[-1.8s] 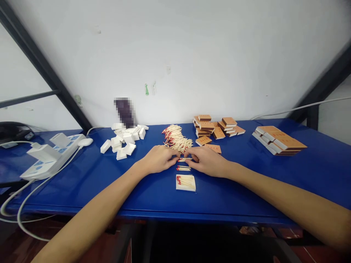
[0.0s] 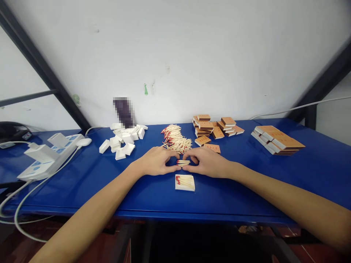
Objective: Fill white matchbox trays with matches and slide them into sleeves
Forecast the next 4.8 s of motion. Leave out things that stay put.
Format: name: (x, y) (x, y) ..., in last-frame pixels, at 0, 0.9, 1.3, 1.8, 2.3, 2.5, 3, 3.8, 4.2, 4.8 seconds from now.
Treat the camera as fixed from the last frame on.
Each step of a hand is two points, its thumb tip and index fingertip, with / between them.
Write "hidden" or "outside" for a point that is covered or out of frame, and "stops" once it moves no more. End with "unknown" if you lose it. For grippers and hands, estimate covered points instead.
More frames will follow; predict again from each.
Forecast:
left hand: (182, 168)/(178, 162) (184, 175)/(179, 162) (180, 163)/(179, 163) (179, 166)/(178, 165) (179, 166)/(177, 166) (179, 166)/(177, 165) (178, 164)/(179, 164) (179, 164)/(179, 164) (177, 164)/(177, 165) (178, 161)/(183, 157)
right hand: (183, 167)/(185, 164) (184, 176)/(185, 164) (182, 167)/(185, 164) (183, 165)/(183, 162) (183, 165)/(184, 165) (183, 164)/(184, 166) (183, 163)/(182, 165) (186, 164)/(184, 166) stops

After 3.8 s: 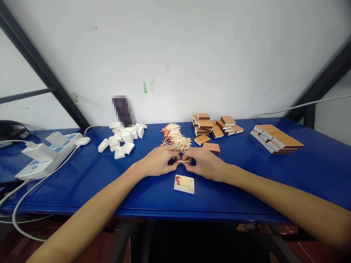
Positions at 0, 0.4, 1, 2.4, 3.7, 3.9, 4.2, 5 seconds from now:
small bunch of red-tipped matches: (184, 161) (184, 162) (185, 160) (184, 182) hidden hidden hidden hidden
left hand: (178, 163)/(179, 163) (176, 163)/(176, 164) (177, 160)/(182, 156) (175, 163)/(175, 166) (180, 188)/(177, 176) (183, 184)/(177, 175) (182, 181)/(178, 175) (171, 150)/(169, 153)
right hand: (185, 163)/(184, 164) (184, 163)/(184, 165) (186, 162)/(187, 163) (190, 185)/(192, 188) (189, 190)/(186, 184) (188, 191)/(185, 184) (188, 190)/(186, 185) (187, 192)/(188, 186)

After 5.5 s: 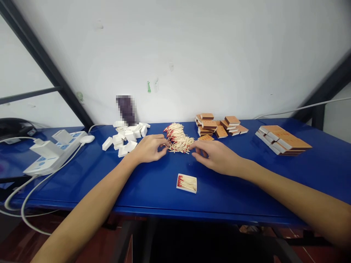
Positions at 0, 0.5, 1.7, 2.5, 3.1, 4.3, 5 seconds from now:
small bunch of red-tipped matches: hidden hidden hidden (163, 149) (163, 148) (185, 158) (184, 160)
left hand: (166, 148)/(169, 148) (162, 145)/(168, 142) (162, 147)/(170, 143) (161, 147)/(161, 149) (158, 148)/(158, 149) (182, 153)/(184, 153) (172, 148)/(162, 154)
right hand: (194, 154)/(190, 152) (189, 157)/(185, 154) (190, 157)/(185, 155) (190, 158)/(185, 156) (191, 159)/(185, 156) (187, 159)/(185, 158) (189, 162)/(190, 164)

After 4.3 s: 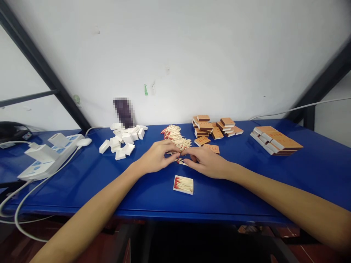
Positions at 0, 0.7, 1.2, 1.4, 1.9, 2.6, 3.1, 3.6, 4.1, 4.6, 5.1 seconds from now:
small bunch of red-tipped matches: (180, 160) (180, 162) (178, 162) (179, 163) (180, 165) (182, 172) stops
left hand: (179, 155)/(181, 155) (169, 150)/(159, 156) (169, 161)/(168, 163) (170, 162)/(169, 164) (170, 163)/(170, 165) (172, 166)/(175, 166) (178, 162)/(178, 165) (168, 154)/(173, 154) (174, 158)/(176, 160) (175, 160)/(174, 161) (178, 148)/(178, 151)
right hand: (184, 161)/(182, 160) (186, 164)/(187, 165) (188, 164)/(189, 167) (188, 165)/(188, 169) (188, 167)/(189, 170) (190, 161)/(190, 163) (185, 159)/(186, 162) (185, 161)/(185, 164) (188, 164)/(189, 167) (188, 163)/(189, 165) (183, 155)/(181, 154)

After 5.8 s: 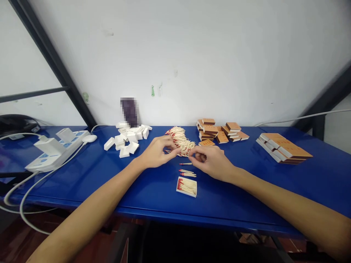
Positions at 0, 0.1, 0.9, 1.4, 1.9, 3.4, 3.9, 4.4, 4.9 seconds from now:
left hand: (181, 150)/(176, 154) (170, 149)/(167, 152) (172, 154)/(170, 155) (176, 155)/(174, 157) (172, 157)/(174, 155) (172, 155)/(173, 157) (177, 160)/(176, 161) (182, 159)/(183, 163) (177, 166)/(180, 162)
right hand: (190, 159)/(190, 161) (192, 161)/(192, 164) (191, 164)/(192, 168) (191, 164)/(191, 167) (191, 163)/(191, 167) (194, 162)/(195, 164) (190, 165)/(191, 168) (190, 163)/(190, 167) (190, 164)/(190, 165)

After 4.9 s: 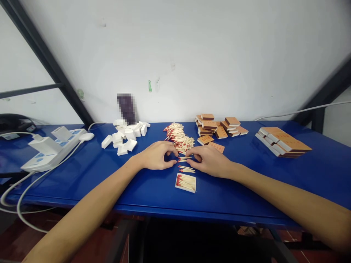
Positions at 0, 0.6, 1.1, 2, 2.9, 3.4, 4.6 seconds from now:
left hand: (175, 162)/(179, 158) (179, 158)/(178, 159) (178, 161)/(178, 160) (185, 167)/(182, 166) (180, 164)/(182, 166) (176, 155)/(179, 157) (178, 153)/(175, 158)
right hand: (189, 160)/(189, 161) (188, 163)/(191, 166) (187, 170)/(190, 167) (185, 164)/(186, 166) (189, 164)/(186, 165) (188, 166)/(189, 169) (188, 169)/(189, 167)

